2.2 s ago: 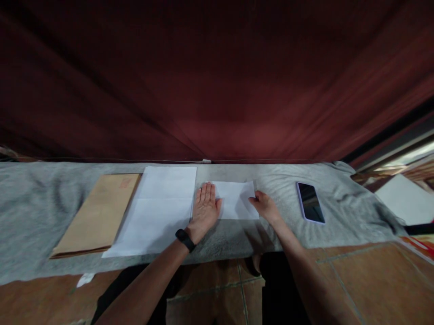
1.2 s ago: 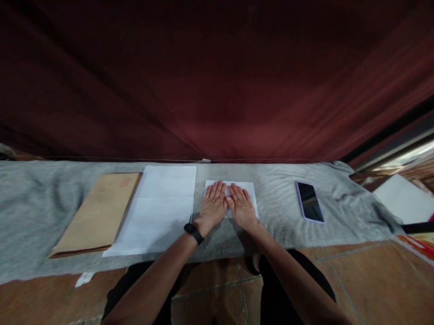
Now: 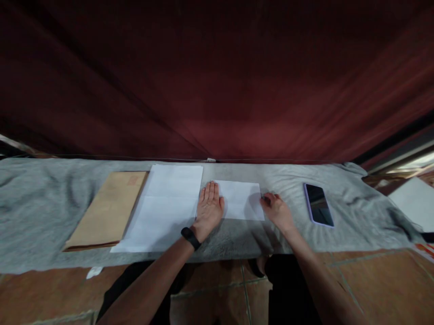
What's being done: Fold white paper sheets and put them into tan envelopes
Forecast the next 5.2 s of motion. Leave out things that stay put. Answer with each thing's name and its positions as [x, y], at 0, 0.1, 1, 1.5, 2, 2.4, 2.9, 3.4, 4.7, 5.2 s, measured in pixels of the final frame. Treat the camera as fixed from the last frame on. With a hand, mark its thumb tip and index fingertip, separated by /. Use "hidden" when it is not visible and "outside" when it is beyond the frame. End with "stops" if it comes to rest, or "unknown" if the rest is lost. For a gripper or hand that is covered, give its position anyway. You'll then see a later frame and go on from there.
folded white paper sheet: [235, 200] [235, 200] [234, 189] [228, 210] [229, 206] [229, 202] stops
left hand: [221, 199]/[217, 184] [221, 199]/[217, 184] [204, 178]/[209, 173] [230, 212]/[236, 203] [224, 242]/[234, 220] [216, 207]/[212, 213] [214, 201]/[213, 204] [216, 195]/[211, 191] [213, 197]/[213, 189] [214, 197]/[215, 191]
right hand: [261, 200]/[262, 197] [261, 201]/[260, 200] [245, 214]/[238, 211] [239, 239]/[231, 234] unknown

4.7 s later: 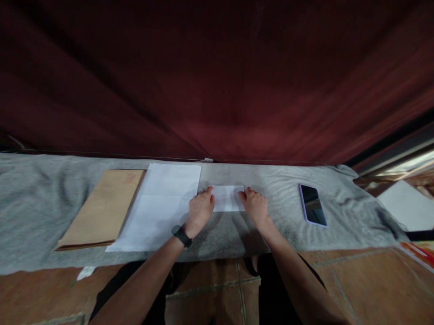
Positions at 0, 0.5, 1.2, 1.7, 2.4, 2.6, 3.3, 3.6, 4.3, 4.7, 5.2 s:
left hand: [211, 196]/[211, 189] [212, 197]/[213, 191] [231, 207]/[231, 192] [233, 212]/[229, 195] [226, 208]/[225, 193] [223, 209]/[224, 193] [220, 204]/[218, 189] [217, 203]/[214, 187] [236, 218]/[238, 203] [233, 211]/[234, 196] [226, 203]/[224, 189]
right hand: [241, 194]/[247, 194] [226, 202]/[226, 190] [226, 213]/[224, 198] [235, 205]/[235, 192] [238, 200]/[238, 186] [225, 209]/[223, 194] [233, 204]/[233, 191] [240, 201]/[240, 188] [240, 204]/[233, 196] [240, 206]/[236, 195] [244, 199]/[243, 187]

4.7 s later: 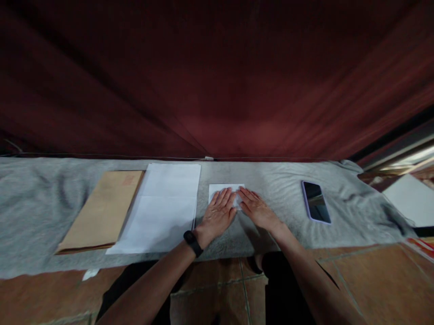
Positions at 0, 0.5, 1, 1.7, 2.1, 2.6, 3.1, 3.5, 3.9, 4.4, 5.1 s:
folded white paper sheet: [227, 197] [229, 197] [229, 196] [238, 190] [229, 193] [227, 202] stops
left hand: [235, 210]/[235, 195] [228, 202]/[225, 188] [225, 201]/[222, 187] [228, 191]/[231, 180] [216, 186]/[223, 185] [221, 202]/[223, 194] [216, 202]/[216, 186] [211, 201]/[209, 181] [235, 213]/[229, 195] [225, 209]/[220, 192] [237, 224]/[236, 205]
right hand: [242, 205]/[237, 193] [246, 198]/[245, 185] [246, 198]/[245, 196] [248, 191]/[243, 192] [221, 215]/[214, 201] [230, 202]/[230, 187] [229, 206]/[224, 195] [227, 210]/[222, 197] [231, 213]/[225, 197] [237, 205]/[239, 191] [227, 212]/[221, 201]

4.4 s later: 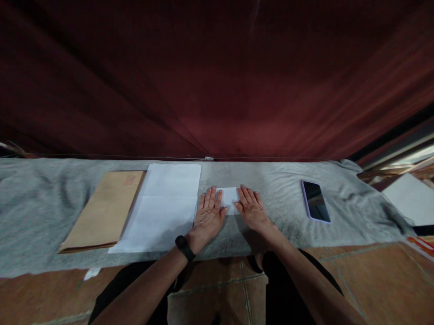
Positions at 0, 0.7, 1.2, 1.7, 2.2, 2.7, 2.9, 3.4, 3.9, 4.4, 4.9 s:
left hand: [225, 208]/[220, 192] [237, 224]/[236, 205] [232, 222]/[227, 202] [225, 215]/[228, 201] [224, 213]/[227, 199] [224, 207]/[223, 191] [223, 206]/[219, 190] [225, 210]/[225, 193] [228, 215]/[223, 196] [231, 217]/[224, 198] [242, 237]/[237, 214]
right hand: [237, 204]/[239, 190] [227, 211]/[221, 200] [231, 210]/[229, 195] [238, 203]/[238, 189] [229, 211]/[225, 197] [233, 208]/[231, 194] [238, 205]/[236, 191] [239, 205]/[235, 191] [238, 207]/[235, 194] [235, 207]/[229, 195] [222, 212]/[216, 204]

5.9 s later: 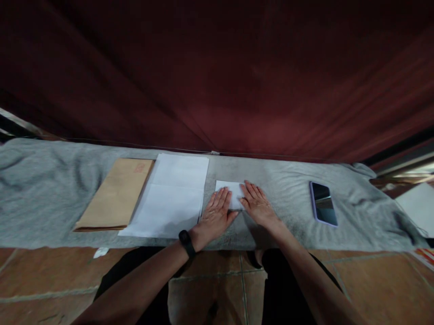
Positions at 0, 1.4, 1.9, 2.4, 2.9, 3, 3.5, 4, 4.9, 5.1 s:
folded white paper sheet: [234, 195] [238, 191] [241, 184] [235, 187] [235, 194] stops
left hand: [237, 214]/[231, 194] [224, 202]/[230, 188] [225, 185]/[227, 184] [224, 184]/[224, 182] [222, 190]/[217, 175] [221, 190]/[217, 176] [222, 191]/[218, 177] [221, 192]/[221, 182] [230, 202]/[229, 186] [229, 203]/[226, 187]
right hand: [241, 200]/[241, 187] [252, 190]/[251, 191] [253, 188]/[253, 190] [251, 190]/[251, 194] [228, 207]/[226, 192] [227, 208]/[226, 192] [238, 199]/[241, 185] [238, 199]/[239, 185] [239, 201]/[238, 187] [243, 199]/[243, 185]

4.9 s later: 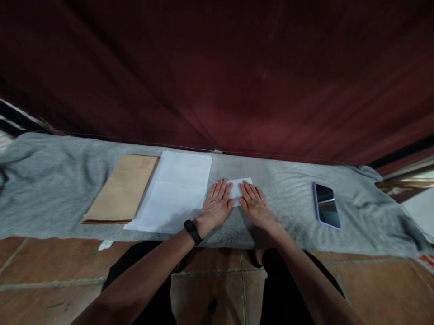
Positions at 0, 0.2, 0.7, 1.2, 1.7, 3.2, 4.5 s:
left hand: [232, 200]/[231, 185] [231, 202]/[228, 186] [230, 203]/[228, 187] [236, 211]/[235, 193] [230, 206]/[225, 189] [225, 186]/[226, 185] [226, 215]/[236, 210]
right hand: [241, 200]/[240, 186] [245, 198]/[246, 184] [249, 193]/[250, 181] [235, 203]/[233, 188] [247, 195]/[249, 182] [256, 190]/[258, 180] [234, 205]/[229, 191]

